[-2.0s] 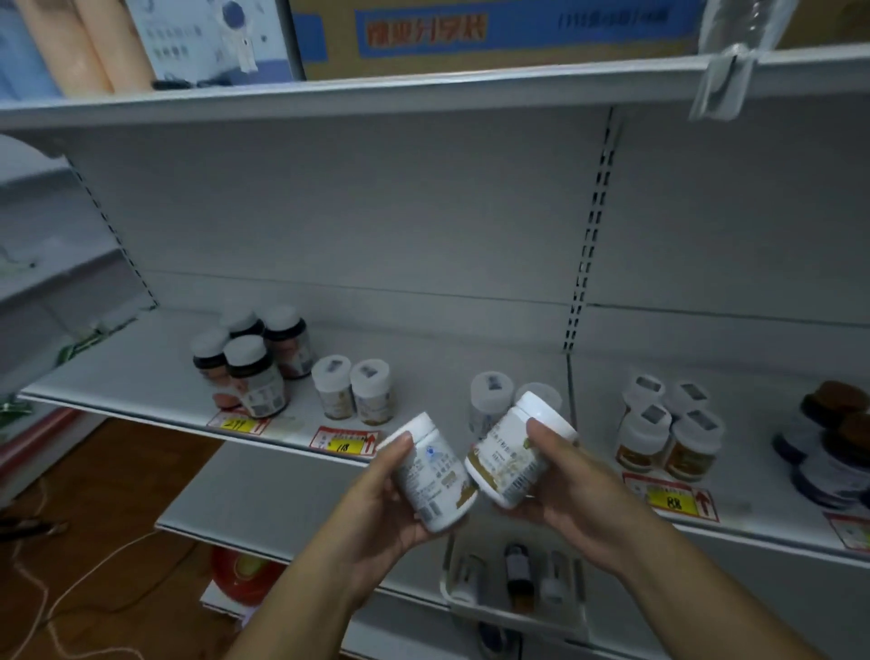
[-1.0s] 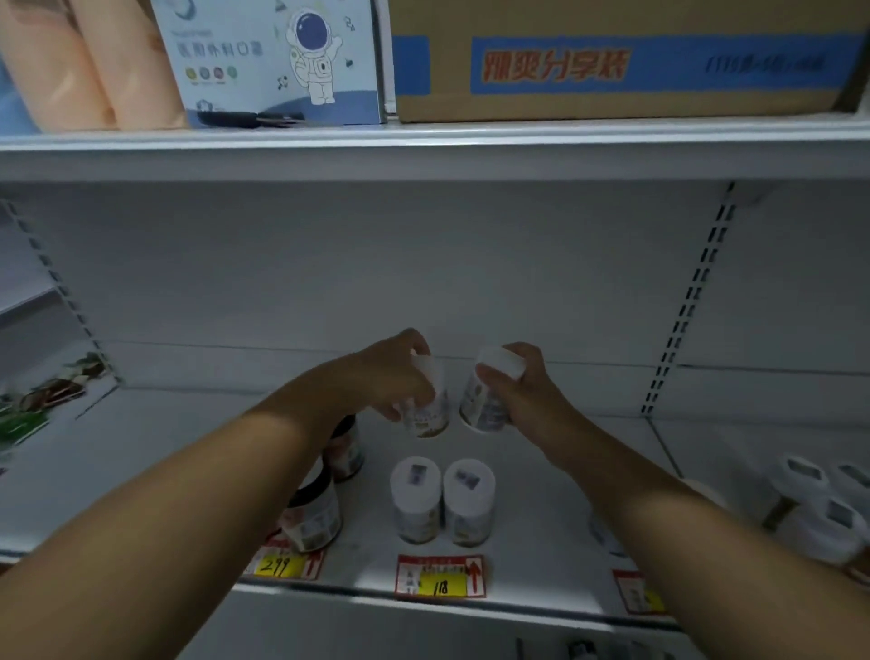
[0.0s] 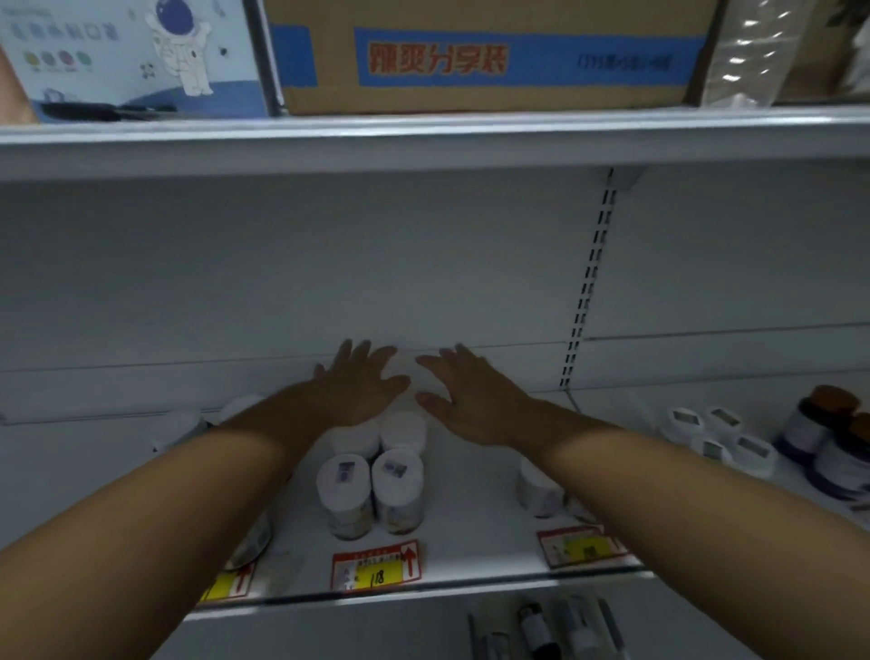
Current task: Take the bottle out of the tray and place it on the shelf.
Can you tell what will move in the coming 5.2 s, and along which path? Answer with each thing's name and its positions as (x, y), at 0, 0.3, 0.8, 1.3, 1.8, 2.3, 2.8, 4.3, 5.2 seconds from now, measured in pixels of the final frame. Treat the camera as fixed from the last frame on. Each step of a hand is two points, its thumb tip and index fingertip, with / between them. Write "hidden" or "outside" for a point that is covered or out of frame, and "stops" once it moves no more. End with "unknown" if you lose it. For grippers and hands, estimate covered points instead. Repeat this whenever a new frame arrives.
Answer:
white jar with blue logo: (498, 646) (498, 646) (498, 646) (507, 652) (518, 645) (529, 638) (512, 647) (513, 393) (530, 426)
white jar with blue logo: (580, 627) (580, 627) (580, 627) (580, 627) (567, 614) (577, 628) (568, 638) (596, 403) (571, 424)
left hand: (411, 376)/(392, 342) (456, 364)/(435, 319) outside outside/(513, 645) (517, 654)/(502, 604) (546, 647)/(525, 618) (489, 619)/(507, 623) (515, 353)/(518, 371) (529, 405)/(544, 414)
right hand: (417, 391)/(418, 348) (501, 424)/(474, 358) outside outside/(584, 630) (586, 636)/(555, 594) (593, 649)/(573, 601) (571, 658)/(566, 609) (597, 387)/(585, 387) (572, 412)/(558, 408)

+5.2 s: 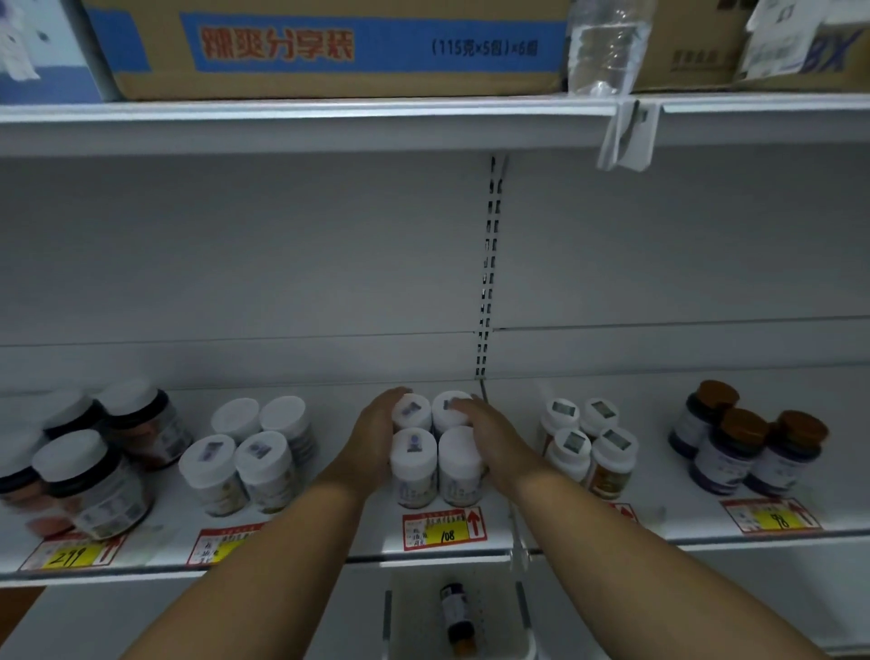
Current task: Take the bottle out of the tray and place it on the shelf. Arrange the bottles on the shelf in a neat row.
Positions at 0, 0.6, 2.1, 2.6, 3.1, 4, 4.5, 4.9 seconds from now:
purple bottle with brown cap: (457, 618) (457, 618) (457, 632) (550, 587) (866, 466) (754, 403) (754, 398) (759, 397)
left hand: (408, 393)/(422, 402) (404, 385)/(399, 347) outside/(436, 607) (553, 633)/(546, 570) (841, 486)/(846, 440) (724, 395)/(694, 386) (701, 404)/(741, 412) (705, 402)/(698, 388)
right hand: (450, 401)/(447, 397) (429, 451)/(419, 384) (445, 644)/(464, 617) (594, 562)/(579, 599) outside (751, 395)/(736, 392) (790, 395)/(747, 391) (798, 392)/(750, 384)

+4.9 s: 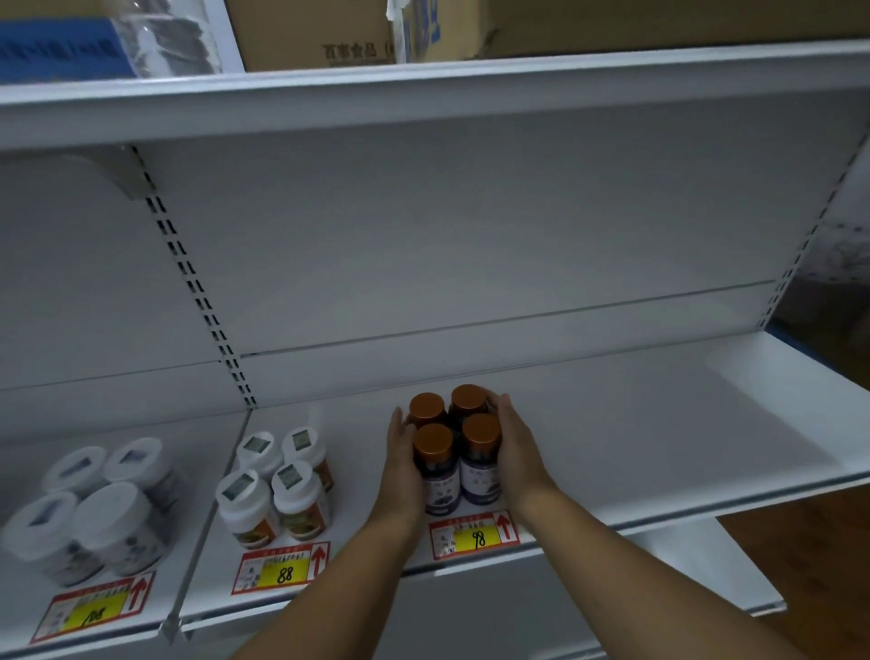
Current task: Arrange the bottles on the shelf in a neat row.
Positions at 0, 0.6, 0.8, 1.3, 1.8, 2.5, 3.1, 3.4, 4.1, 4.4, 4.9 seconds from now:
white jar with blue logo: (78, 471) (78, 471) (78, 471) (78, 471) (78, 471) (84, 469) (99, 475) stops
left hand: (410, 417)/(421, 400) (212, 449)/(208, 416) (242, 451)/(241, 426) (219, 443)/(256, 425) (8, 476)/outside (68, 492)/(82, 453) outside outside outside outside outside
right hand: (498, 395)/(463, 391) (302, 441)/(313, 411) (292, 440)/(297, 420) (303, 435)/(304, 416) (94, 465)/(93, 422) (137, 482)/(133, 448) outside outside outside outside outside

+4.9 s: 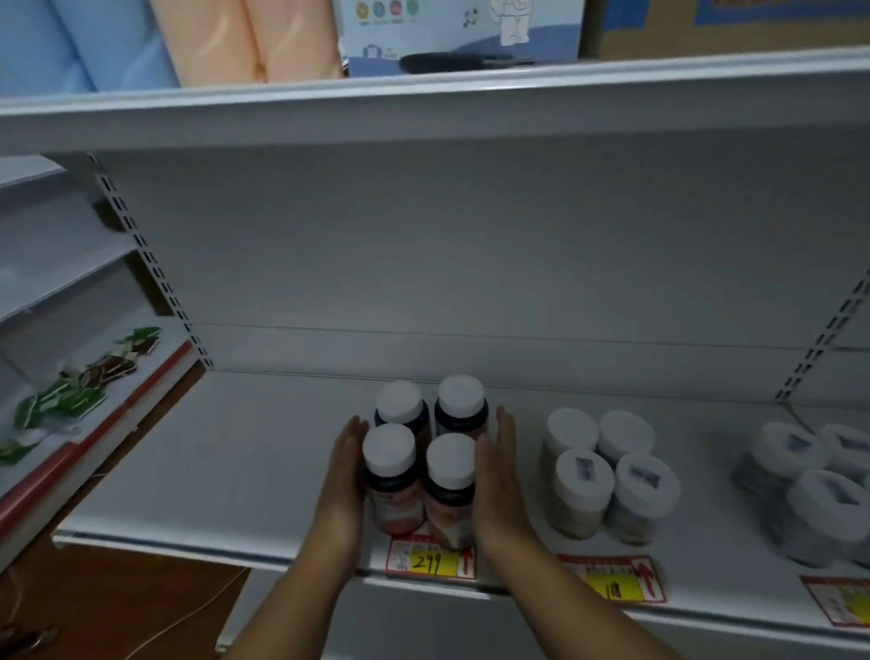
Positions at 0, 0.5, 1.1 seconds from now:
left hand: (355, 431)/(369, 418) (370, 426)/(392, 405) (373, 422)/(396, 405)
right hand: (478, 430)/(500, 395) (490, 418)/(473, 406) (490, 425)/(475, 409)

